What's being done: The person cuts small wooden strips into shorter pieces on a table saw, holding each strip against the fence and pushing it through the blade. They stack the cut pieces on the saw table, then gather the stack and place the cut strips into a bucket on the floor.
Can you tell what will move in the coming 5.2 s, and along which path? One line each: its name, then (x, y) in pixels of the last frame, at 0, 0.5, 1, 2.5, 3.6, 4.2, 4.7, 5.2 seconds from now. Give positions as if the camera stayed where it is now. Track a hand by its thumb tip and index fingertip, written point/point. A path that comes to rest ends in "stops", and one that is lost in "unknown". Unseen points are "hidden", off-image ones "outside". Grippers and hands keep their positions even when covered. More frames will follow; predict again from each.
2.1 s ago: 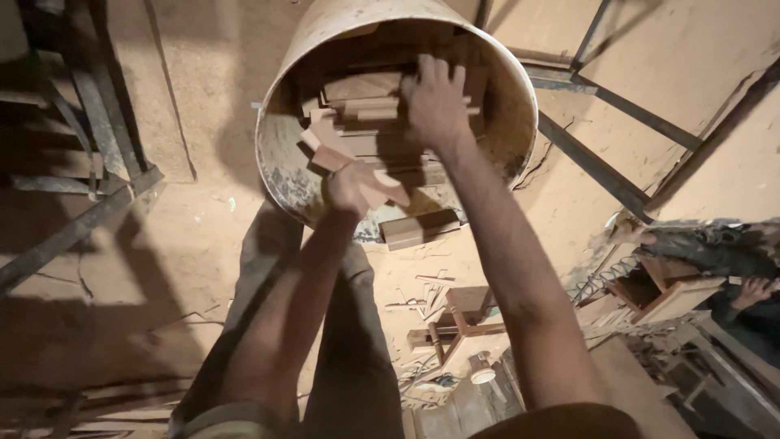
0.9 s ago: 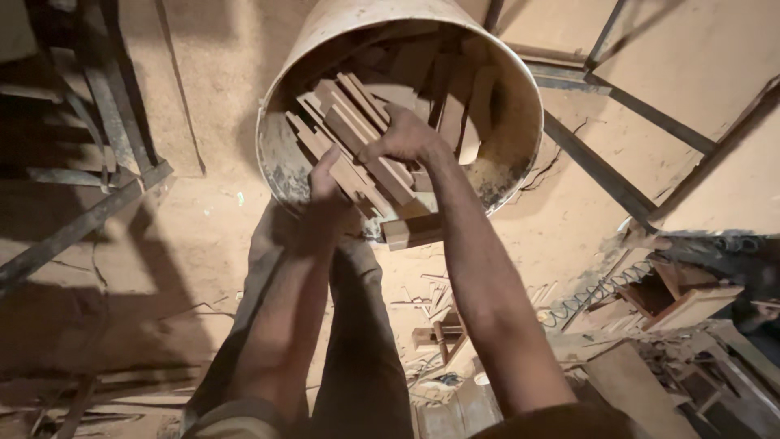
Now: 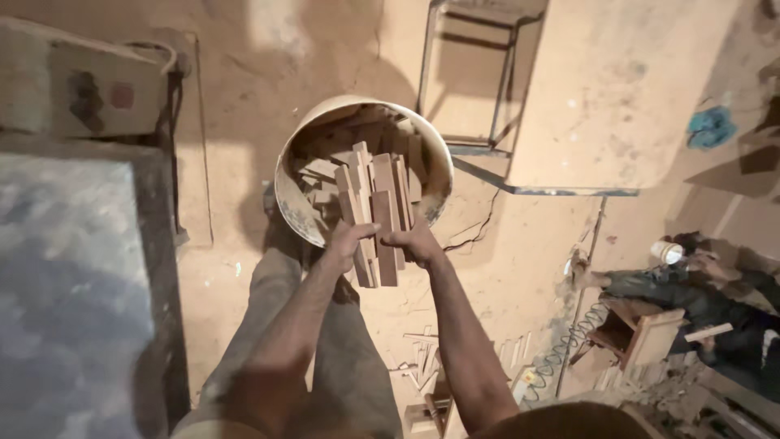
bundle of wooden strips: (374, 213) (373, 277) outside outside (52, 275) (68, 263) (49, 289) (25, 301)
left hand: (382, 222)/(381, 211) (340, 374)/(320, 259) outside outside outside/(4, 286) outside outside outside
right hand: (386, 238)/(386, 208) (383, 371)/(405, 266) (85, 404)/outside outside (132, 228)/(169, 178) (162, 153)/(178, 125) (111, 218)/(93, 173) (116, 270)/(21, 206)

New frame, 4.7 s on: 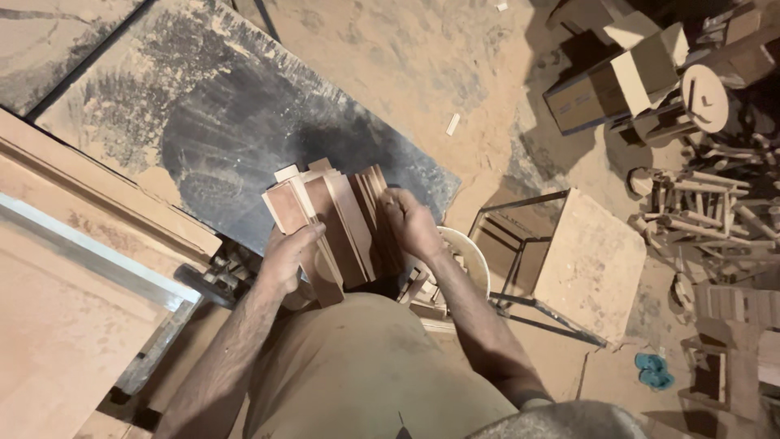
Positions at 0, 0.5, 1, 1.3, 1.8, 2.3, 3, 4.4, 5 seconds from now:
right hand: (386, 209)/(388, 192) (375, 229)/(375, 188) (371, 240)/(377, 218) (369, 228)/(387, 207) (364, 232)/(368, 219) (365, 239)/(371, 222) (376, 232)/(379, 181) (349, 238)/(350, 196) (360, 232)/(361, 186)

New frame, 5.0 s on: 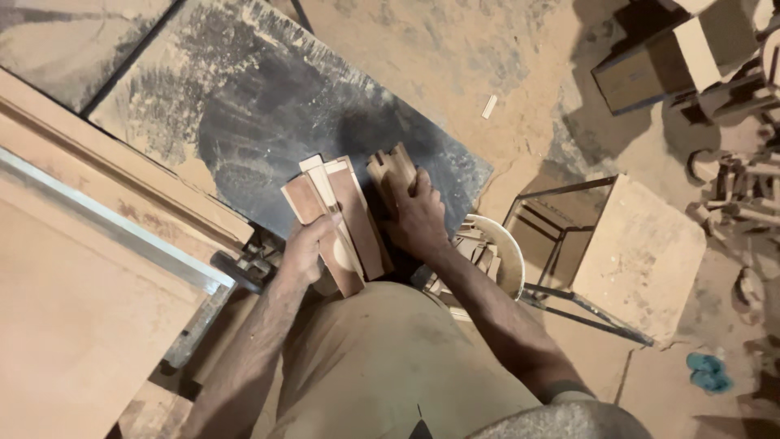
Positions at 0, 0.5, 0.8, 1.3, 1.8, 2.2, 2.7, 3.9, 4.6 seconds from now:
bundle of wooden strips: (349, 215) (354, 212) (352, 209) (354, 203) (342, 208) (339, 217) (367, 214) (360, 213) (373, 204)
left hand: (335, 217)/(337, 203) (339, 213)/(344, 203) (346, 212)/(346, 199) (351, 213)/(346, 199) (318, 216)/(311, 201) (322, 219)/(325, 203) (332, 216)/(348, 199) (304, 224)/(332, 196) (344, 202)/(363, 194)
right hand: (388, 221)/(390, 174) (385, 216)/(381, 181) (375, 226)/(379, 183) (368, 239)/(386, 172) (370, 242)/(385, 176) (372, 245)/(379, 174) (425, 224)/(395, 177) (442, 213)/(417, 168) (383, 235)/(406, 168)

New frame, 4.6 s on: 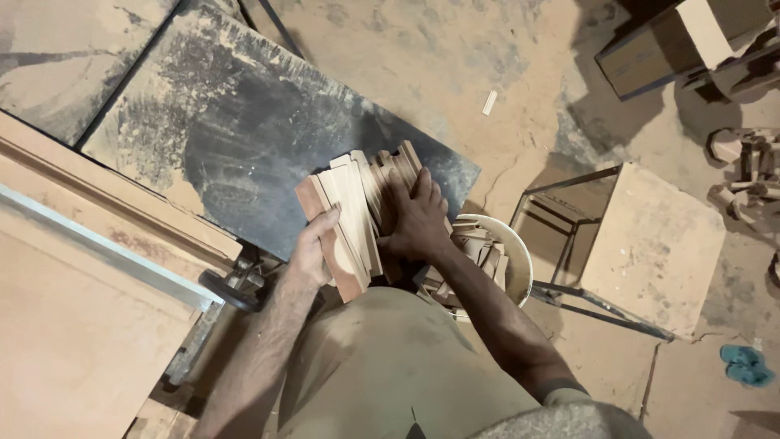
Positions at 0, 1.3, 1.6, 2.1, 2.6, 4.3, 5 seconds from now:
bundle of wooden strips: (363, 212) (370, 192) (375, 198) (386, 190) (396, 173) (411, 197) (397, 180)
pale wooden strip: hidden hidden hidden (339, 214) (182, 253) hidden outside
left hand: (333, 212)/(353, 203) (366, 203)/(316, 175) (348, 217)/(316, 200) (361, 218)/(339, 202) (175, 261)/(139, 255) (79, 172)/(69, 163) (308, 232)/(288, 217)
right hand: (376, 243)/(394, 173) (380, 219)/(391, 160) (374, 229)/(387, 163) (377, 227)/(388, 141) (385, 210)/(390, 130) (407, 243)/(421, 155) (383, 215)/(391, 131)

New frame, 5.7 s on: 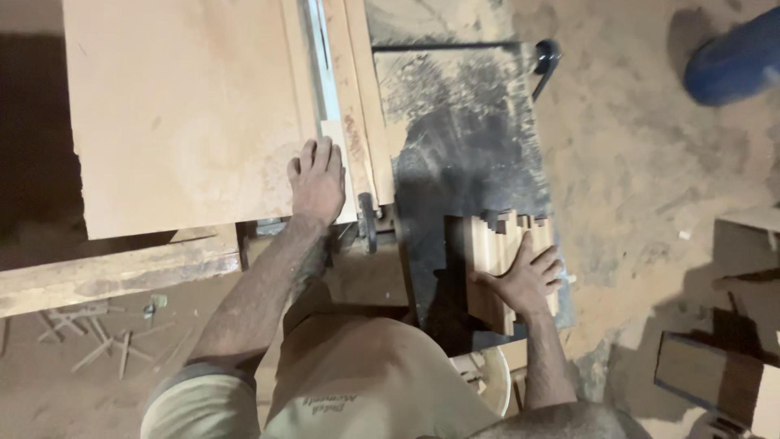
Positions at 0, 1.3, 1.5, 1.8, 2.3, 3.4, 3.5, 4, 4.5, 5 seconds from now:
bundle of wooden strips: (507, 263) (496, 277) (496, 275) (503, 267) (501, 251) (514, 272) (514, 275) (505, 277) (500, 265) (500, 256)
pale wooden strip: (339, 171) outside outside outside outside outside outside hidden hidden hidden
pale wooden strip: hidden hidden hidden hidden (361, 184) (324, 94) (322, 75) outside outside outside
left hand: (340, 170)/(334, 147) outside (417, 140)/(415, 133) (477, 247)/(466, 231) (341, 153)/(329, 126) (321, 111)/(318, 84) (319, 96)/(316, 68) outside (449, 225)/(436, 226) (458, 229)/(453, 225)
right hand: (474, 276)/(535, 233) (455, 293)/(524, 253) (456, 288)/(523, 248) (464, 266)/(525, 226) (460, 246)/(520, 212) (475, 289)/(537, 248) (475, 293)/(537, 252) (460, 287)/(527, 248) (457, 278)/(523, 235) (461, 264)/(516, 228)

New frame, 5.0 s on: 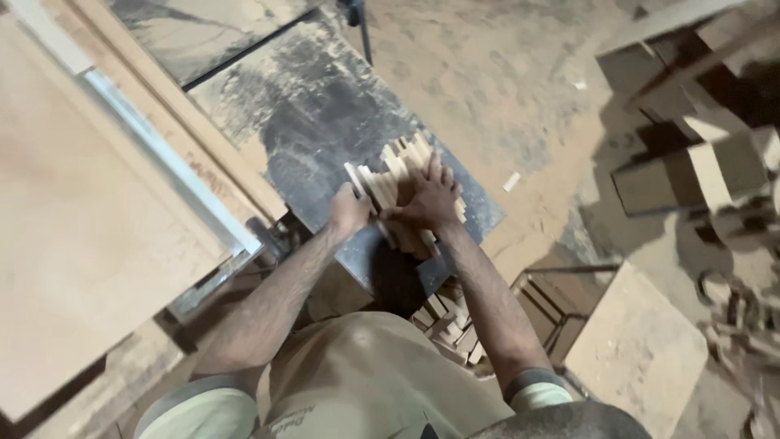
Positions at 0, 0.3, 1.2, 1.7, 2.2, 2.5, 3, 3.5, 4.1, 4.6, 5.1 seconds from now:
bundle of wooden strips: (408, 193) (412, 192) (422, 191) (427, 197) (421, 201) (417, 202) (411, 202) (409, 209) (392, 199) (402, 191) (403, 185)
pale wooden strip: (366, 199) (274, 209) (223, 209) (165, 154) (80, 68) hidden hidden hidden hidden hidden hidden
pale wooden strip: hidden hidden hidden hidden hidden hidden hidden hidden (362, 212) (239, 205) (230, 208)
left hand: (366, 193)/(362, 192) (253, 213)/(243, 202) (253, 237)/(212, 195) (198, 186)/(155, 137) (110, 92)/(87, 69) (205, 98)/(197, 68) (378, 124)/(389, 103) (407, 151)/(418, 131) (381, 216)/(369, 210) (235, 213)/(205, 193) (231, 208)/(215, 196)
right hand: (384, 219)/(410, 163) (384, 213)/(409, 153) (402, 217)/(423, 154) (411, 232)/(432, 168) (398, 233)/(425, 169) (388, 230)/(420, 170) (473, 255)/(504, 235) (441, 233)/(479, 225) (383, 228)/(420, 169) (384, 214)/(420, 154) (383, 206)/(419, 148)

